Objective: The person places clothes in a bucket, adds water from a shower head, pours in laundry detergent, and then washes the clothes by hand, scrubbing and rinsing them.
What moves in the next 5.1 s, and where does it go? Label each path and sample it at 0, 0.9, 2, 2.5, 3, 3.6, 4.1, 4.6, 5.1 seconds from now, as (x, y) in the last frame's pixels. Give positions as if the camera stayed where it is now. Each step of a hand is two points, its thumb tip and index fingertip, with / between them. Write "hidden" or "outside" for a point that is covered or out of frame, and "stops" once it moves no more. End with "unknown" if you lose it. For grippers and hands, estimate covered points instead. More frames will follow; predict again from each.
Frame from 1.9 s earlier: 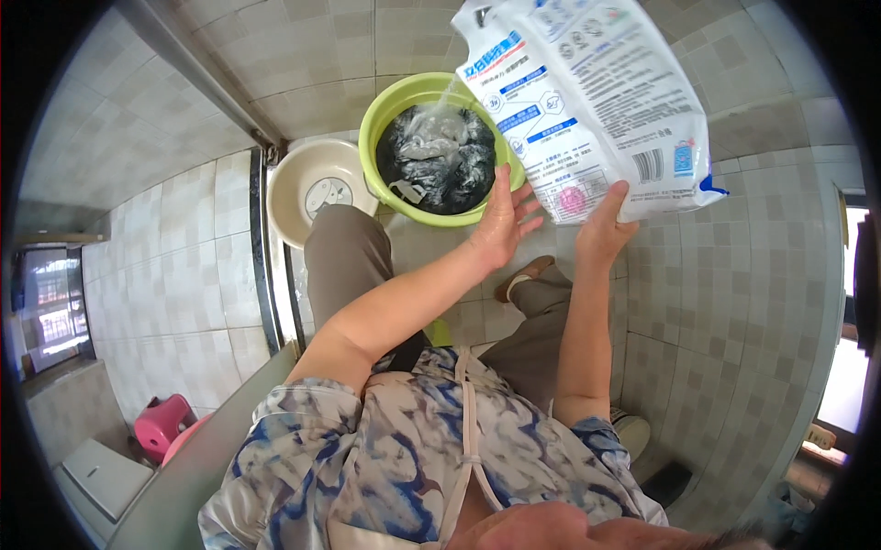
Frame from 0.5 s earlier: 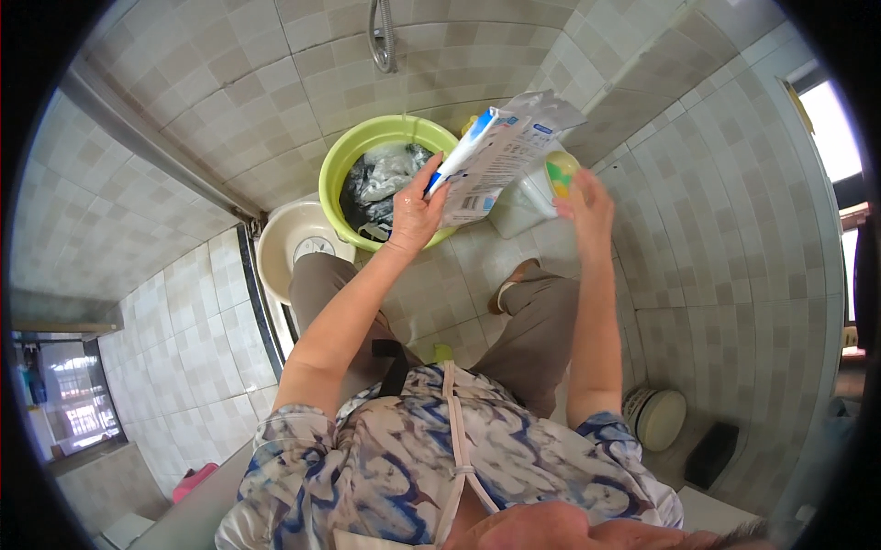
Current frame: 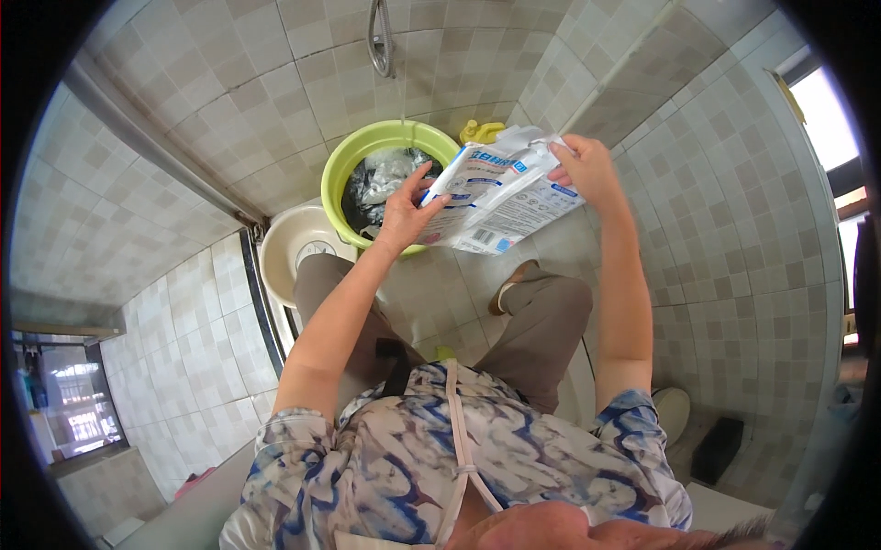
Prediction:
white and blue detergent pouch: (502, 192) (503, 189) (491, 181) (468, 171) (450, 173) (450, 182) (505, 125) (507, 64) (484, 105)
black garment: (365, 210) (365, 210) (365, 210) (365, 210) (365, 210) (365, 210) (365, 210) (365, 210) (393, 125)
left hand: (446, 199)/(431, 164) (425, 197)/(404, 175) (393, 155)/(395, 152) (359, 156)/(363, 155) (336, 146)/(341, 146) (319, 157)/(330, 161) (349, 190)/(346, 189) (375, 171)/(368, 172) (394, 153)/(392, 156)
right hand: (553, 145)/(550, 151) (532, 153)/(536, 161) (451, 136)/(459, 143) (382, 124)/(394, 128) (351, 125)/(362, 129) (376, 123)/(386, 126) (480, 54)/(493, 57) (484, 6)/(492, 8) (461, 53)/(466, 56)

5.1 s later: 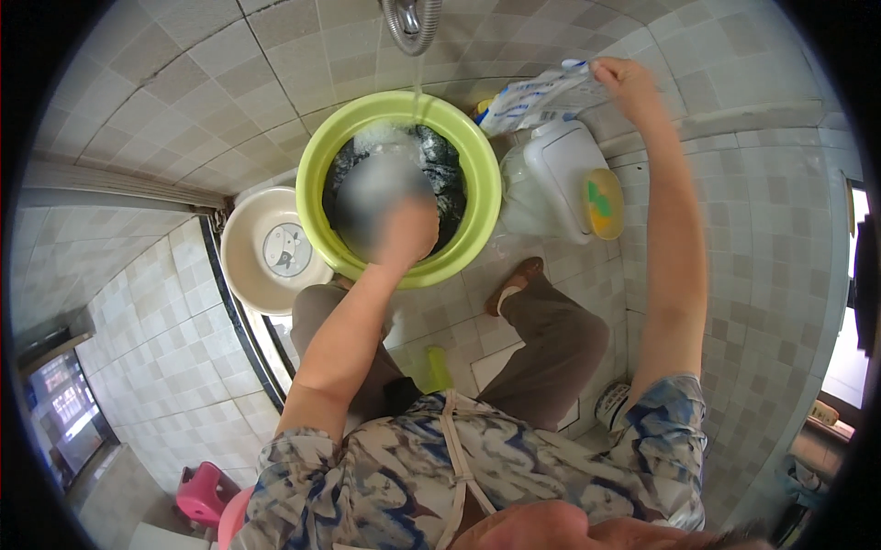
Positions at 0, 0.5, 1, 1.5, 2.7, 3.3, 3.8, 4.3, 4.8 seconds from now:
white and blue detergent pouch: (544, 99) (505, 118) stops
grey garment with teal trim: hidden hidden (399, 160) (409, 157) (396, 172) (418, 170) (396, 208) (329, 271) (353, 184)
black garment: (443, 192) (429, 207) (416, 219) (417, 217) (415, 215) (393, 205) (338, 225) (293, 243) (305, 240)
left hand: (428, 218)/(424, 219) (397, 211)/(393, 214) (407, 216)/(382, 159) (402, 161)/(399, 157) (393, 196)/(365, 166) (378, 154)/(385, 144) (353, 242)/(349, 211) (311, 287)/(307, 259) (318, 239)/(312, 229)
right hand: (594, 65)/(597, 69) (502, 130)/(499, 115) (436, 176)/(422, 140) (428, 151)/(431, 138) (401, 165)/(391, 146) (422, 162)/(423, 164) (390, 239)/(395, 238) (282, 271)/(297, 273) (346, 214)/(344, 169)

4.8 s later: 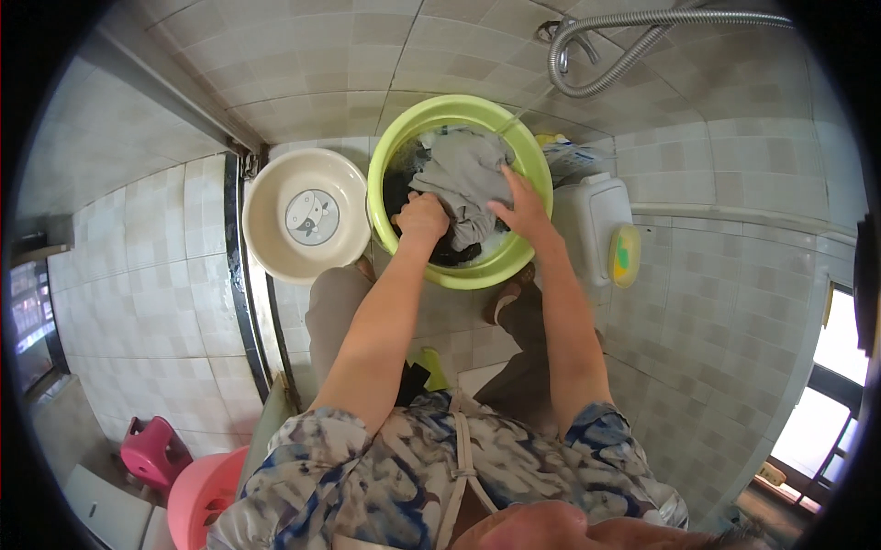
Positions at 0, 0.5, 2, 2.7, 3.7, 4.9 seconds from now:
grey garment with teal trim: (464, 176) (475, 134) (493, 169) (462, 154) (478, 150) (487, 163)
black garment: (416, 213) (471, 191) (522, 171) stops
left hand: (439, 217)/(429, 204) (464, 185)/(458, 152) (480, 146)/(487, 151) (440, 135)/(462, 138) (450, 143)/(464, 140) (474, 149)/(493, 151)
right hand: (492, 205)/(503, 165) (481, 173)/(489, 145) (507, 155)/(513, 155) (450, 176)/(459, 171) (467, 140)/(473, 148) (480, 142)/(487, 148)

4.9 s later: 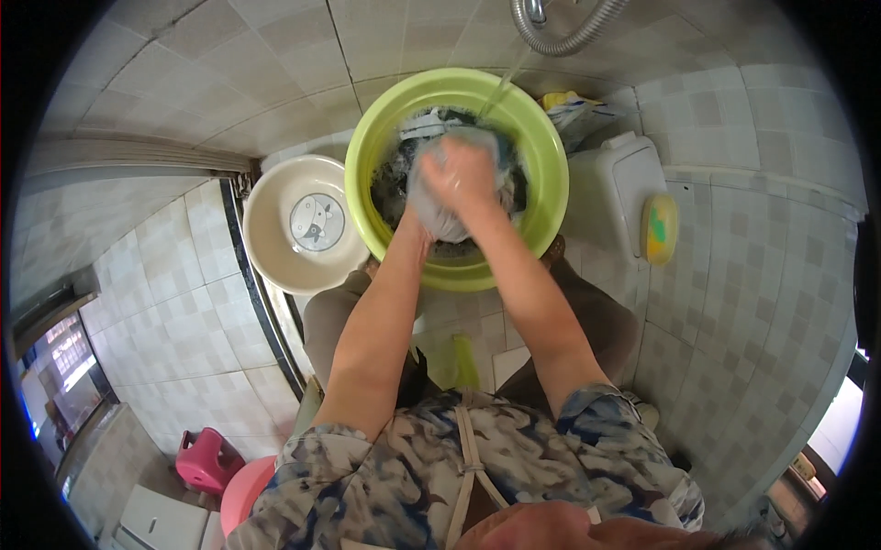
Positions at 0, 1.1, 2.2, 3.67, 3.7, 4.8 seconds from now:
grey garment with teal trim: (452, 179) (430, 181) (429, 195) (466, 243) (459, 234) (546, 353)
left hand: (433, 160)/(461, 157) (441, 169)/(459, 154) (414, 172)/(447, 160) (432, 257)/(399, 240) (435, 259)/(405, 243) (534, 413)/(564, 382)
right hand: (431, 157)/(448, 159) (421, 208)/(442, 198) (431, 221)/(434, 212) (515, 223)/(540, 209) (504, 226)/(528, 214) (546, 292)/(546, 257)

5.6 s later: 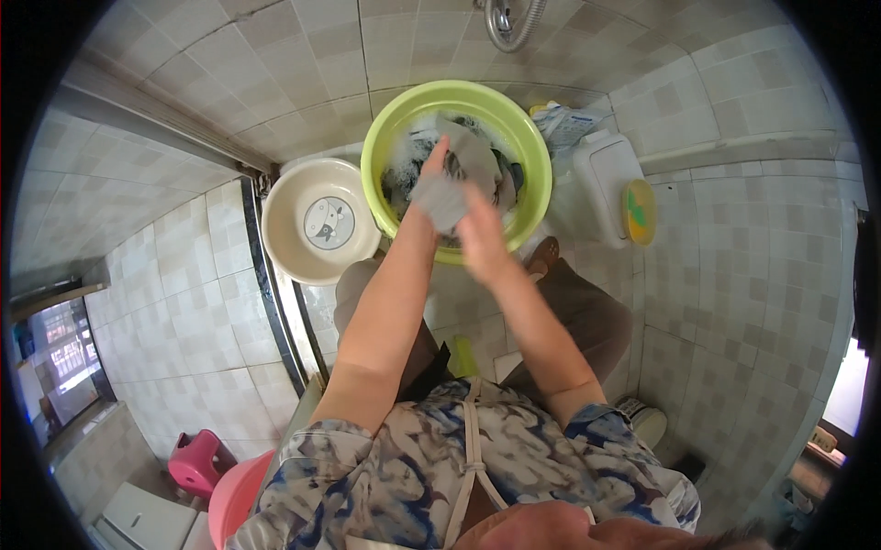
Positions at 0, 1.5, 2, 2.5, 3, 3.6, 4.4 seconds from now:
grey garment with teal trim: (457, 176) (493, 213) (464, 231) (419, 198) (461, 198) (454, 202) (522, 198)
left hand: (444, 138)/(464, 145) (480, 176)/(474, 167) (457, 185)/(462, 175) (429, 165)/(445, 158) (473, 176)/(490, 174) (448, 177)/(455, 168) (495, 204)/(493, 174)
right hand: (465, 204)/(452, 177) (530, 216)/(534, 192) (467, 252)/(465, 215) (411, 200)/(427, 170) (478, 157)/(494, 147) (418, 236)/(427, 222) (576, 161)/(566, 155)

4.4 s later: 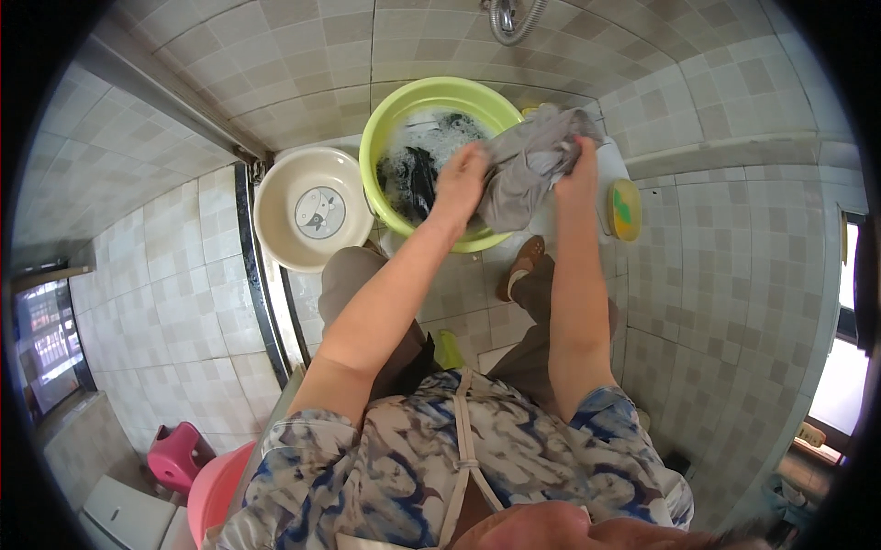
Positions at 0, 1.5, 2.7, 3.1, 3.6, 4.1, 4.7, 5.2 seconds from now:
grey garment with teal trim: (526, 165) (477, 170) (480, 146) (488, 134) (468, 150) (476, 153) (467, 179) (502, 227)
left hand: (505, 162)/(501, 138) (486, 204)/(492, 205) (473, 120)/(483, 126) (448, 103)/(469, 123) (457, 134)/(471, 133) (465, 130)/(476, 135) (431, 152)/(434, 156) (496, 245)/(500, 256)
right hand: (576, 136)/(566, 131) (505, 158)/(503, 145) (474, 131)/(490, 135) (544, 125)/(527, 126) (481, 124)/(494, 121) (489, 126)/(494, 125) (510, 215)/(509, 193) (510, 262)/(512, 267)

